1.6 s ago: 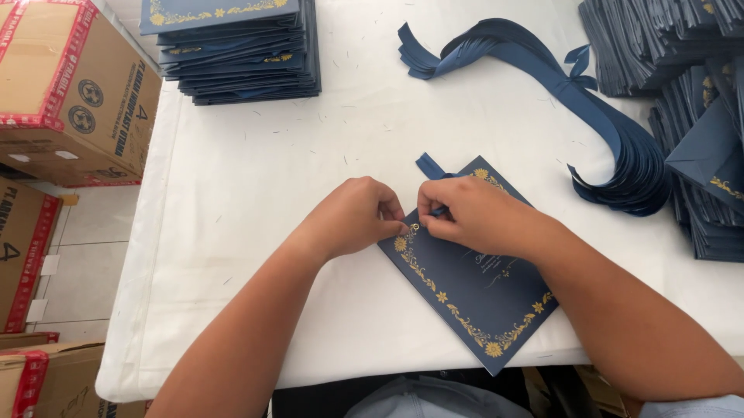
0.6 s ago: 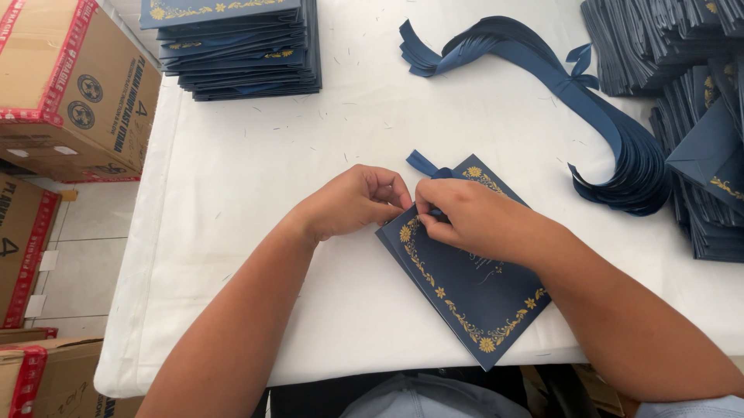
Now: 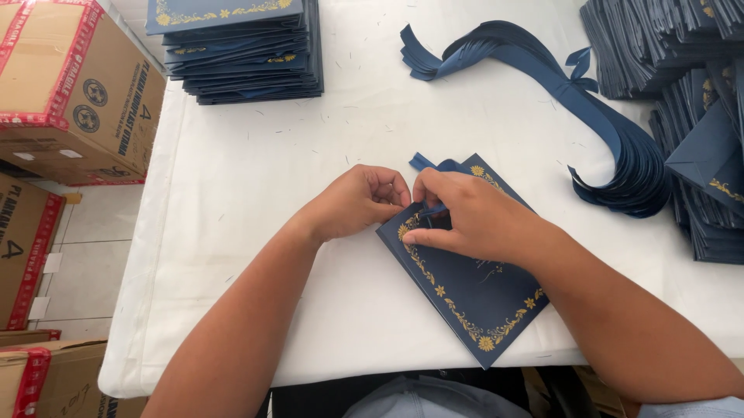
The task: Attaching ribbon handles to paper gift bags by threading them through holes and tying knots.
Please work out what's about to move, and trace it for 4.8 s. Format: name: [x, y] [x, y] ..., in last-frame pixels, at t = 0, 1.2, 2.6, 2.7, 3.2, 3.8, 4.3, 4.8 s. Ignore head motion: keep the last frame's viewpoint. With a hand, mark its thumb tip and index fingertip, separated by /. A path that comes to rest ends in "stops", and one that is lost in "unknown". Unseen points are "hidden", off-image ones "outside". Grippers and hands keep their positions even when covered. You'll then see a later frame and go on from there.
navy gift bag with gold floral border: [467, 261] [450, 259] [436, 280] [435, 279] [436, 279] [436, 279] [437, 283] [429, 284]
navy satin ribbon: [434, 209] [417, 187] [415, 209] [415, 208] [416, 202] [421, 208] [419, 216] [413, 215]
left hand: [404, 218]/[410, 211] [391, 193]/[386, 186] [374, 272]/[393, 204] [376, 267]/[388, 198] [390, 225]/[389, 214] [399, 212]/[367, 205] [360, 201]/[368, 191] [363, 187]/[363, 184]
right hand: [412, 236]/[419, 204] [442, 145]/[449, 158] [452, 167]/[448, 165] [447, 202]/[441, 185] [455, 199]/[445, 201] [444, 183]/[451, 186] [441, 180]/[454, 185] [430, 164]/[438, 165]

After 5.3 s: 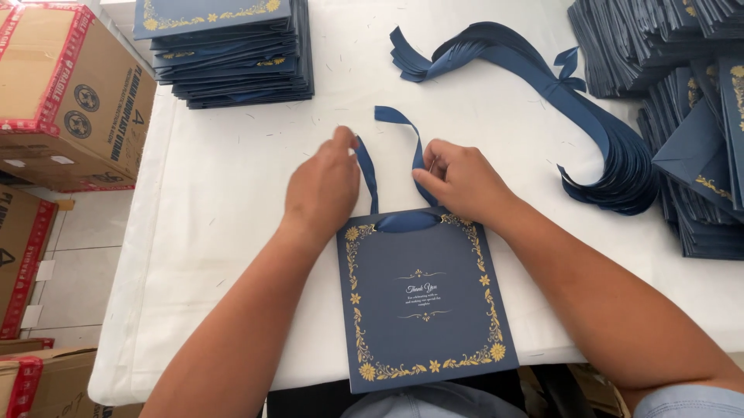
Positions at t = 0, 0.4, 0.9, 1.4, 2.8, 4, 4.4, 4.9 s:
navy gift bag with gold floral border: [423, 294] [423, 291] [424, 296] [426, 306] [426, 287] [436, 292] [434, 287] [431, 272]
navy satin ribbon: [408, 221] [406, 218] [404, 223] [410, 234] [412, 215] [410, 217] [409, 218] [402, 201]
left hand: [346, 158]/[348, 154] [388, 170]/[347, 184] [357, 239]/[358, 222] [362, 245]/[374, 225] [420, 220]/[412, 207] [419, 219]/[417, 215] [424, 225]/[421, 222] [403, 205]/[405, 188]
right hand: [419, 168]/[428, 172] [418, 144]/[443, 166] [387, 195]/[370, 191] [371, 180]/[367, 180] [468, 137]/[466, 119] [452, 190]/[445, 193] [437, 179]/[427, 178] [422, 185]/[444, 195]

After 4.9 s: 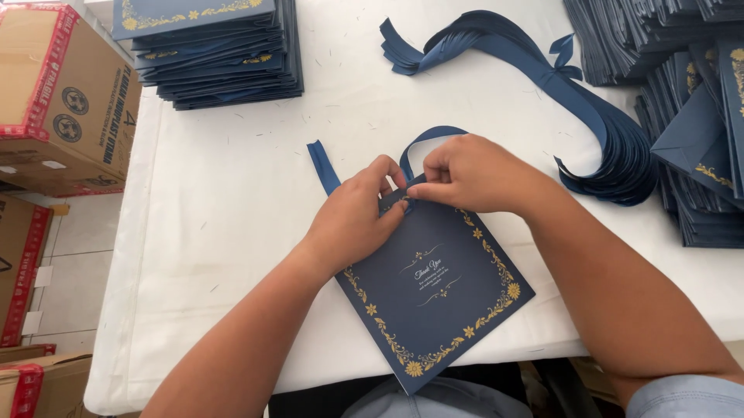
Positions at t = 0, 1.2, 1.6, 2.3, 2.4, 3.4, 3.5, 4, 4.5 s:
navy gift bag with gold floral border: [430, 274] [421, 294] [421, 291] [421, 273] [430, 273] [445, 291] stops
navy satin ribbon: [398, 202] [395, 224] [394, 224] [392, 202] [403, 201] [412, 222] [412, 221] [428, 220] [436, 214]
left hand: [399, 207]/[400, 189] [363, 172]/[357, 166] [337, 172]/[326, 180] [376, 170]/[351, 159] [380, 211]/[361, 197] [385, 219]/[374, 215] [379, 205]/[372, 197] [416, 234]/[420, 218] [425, 223]/[424, 217]
right hand: [418, 185]/[440, 195] [421, 146]/[437, 181] [407, 145]/[421, 151] [377, 189]/[374, 189] [381, 181]/[379, 180] [432, 166]/[435, 168] [447, 191]/[445, 193] [459, 222]/[456, 217] [453, 216]/[454, 214]

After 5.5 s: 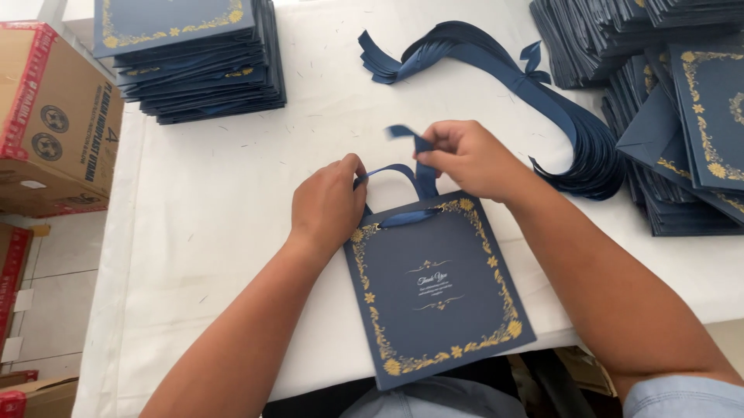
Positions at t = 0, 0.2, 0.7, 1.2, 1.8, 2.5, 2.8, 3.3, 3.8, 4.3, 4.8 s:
navy gift bag with gold floral border: [432, 283] [437, 271] [409, 299] [391, 279] stops
navy satin ribbon: [409, 216] [407, 208] [386, 227] [368, 177] [368, 164] [367, 165] [366, 171] [359, 156] [358, 150] [360, 139] [366, 159]
left hand: [360, 182]/[357, 176] [358, 168]/[355, 174] [331, 142]/[337, 146] [350, 121]/[357, 118] [356, 119]/[356, 117] [351, 132]/[359, 118] [352, 145]/[354, 125] [346, 119]/[352, 119] [346, 110]/[357, 117] [351, 114]/[358, 113] [360, 123]/[362, 113]
right hand: [425, 155]/[416, 155] [457, 130]/[441, 137] [398, 164]/[396, 180] [361, 133]/[369, 145] [361, 119]/[365, 132] [354, 132]/[356, 135] [349, 146]/[356, 146] [349, 147]/[369, 129] [346, 146]/[342, 151] [352, 138]/[364, 114] [363, 128]/[375, 119]

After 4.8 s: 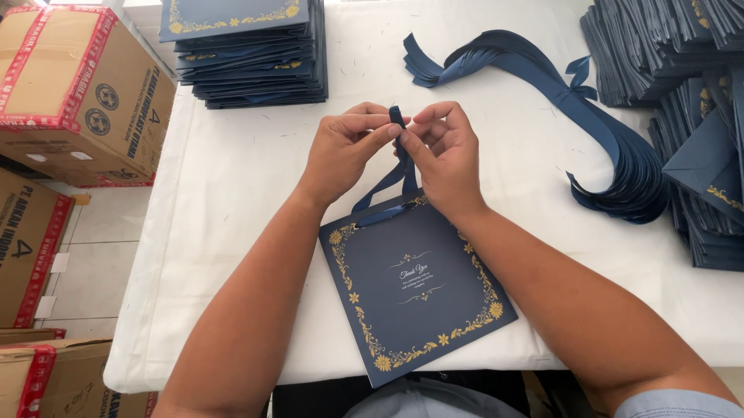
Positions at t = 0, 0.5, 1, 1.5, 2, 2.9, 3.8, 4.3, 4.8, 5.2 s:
navy gift bag with gold floral border: [415, 278] [415, 278] [415, 278] [415, 269] [425, 222] [420, 218] [410, 235] stops
navy satin ribbon: [403, 160] [401, 162] [400, 146] [389, 139] [405, 118] [411, 134] [404, 138] stops
left hand: [402, 125]/[404, 116] [395, 126]/[399, 113] [394, 112]/[400, 111] [358, 92]/[368, 90] [363, 93]/[365, 102] [402, 134]/[386, 105] [398, 138]/[395, 86] [400, 137]/[392, 100] [394, 135]/[394, 76] [386, 126]/[360, 85]
right hand: [404, 130]/[417, 122] [396, 136]/[410, 123] [387, 146]/[416, 127] [392, 150]/[404, 142] [427, 123]/[412, 137] [411, 126]/[413, 138] [409, 142]/[403, 148] [405, 135]/[409, 149] [408, 137]/[410, 133] [411, 132]/[415, 137]

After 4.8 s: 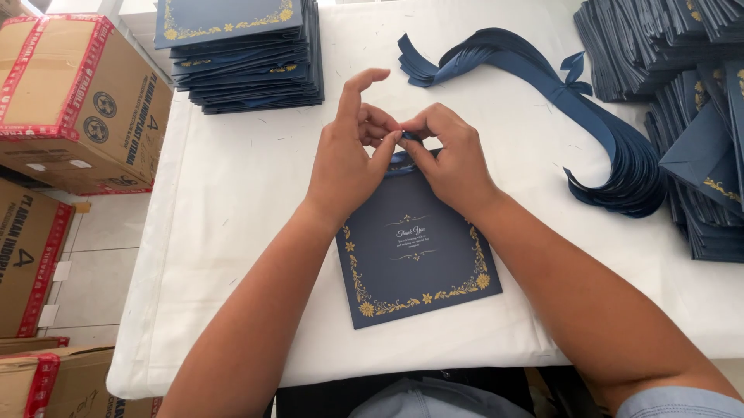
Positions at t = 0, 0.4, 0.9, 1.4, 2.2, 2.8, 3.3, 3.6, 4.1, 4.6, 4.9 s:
navy gift bag with gold floral border: [412, 235] [412, 235] [412, 235] [415, 239] [413, 245] [415, 243] [415, 245] stops
left hand: [390, 136]/[387, 77] [382, 127]/[355, 87] [410, 132]/[407, 125] [405, 133]/[408, 128] [403, 142]/[404, 132] [388, 123]/[391, 122] [398, 128]/[399, 128] [393, 123]/[394, 124] [401, 127]/[399, 114] [395, 122]/[399, 123] [403, 124]/[406, 120]

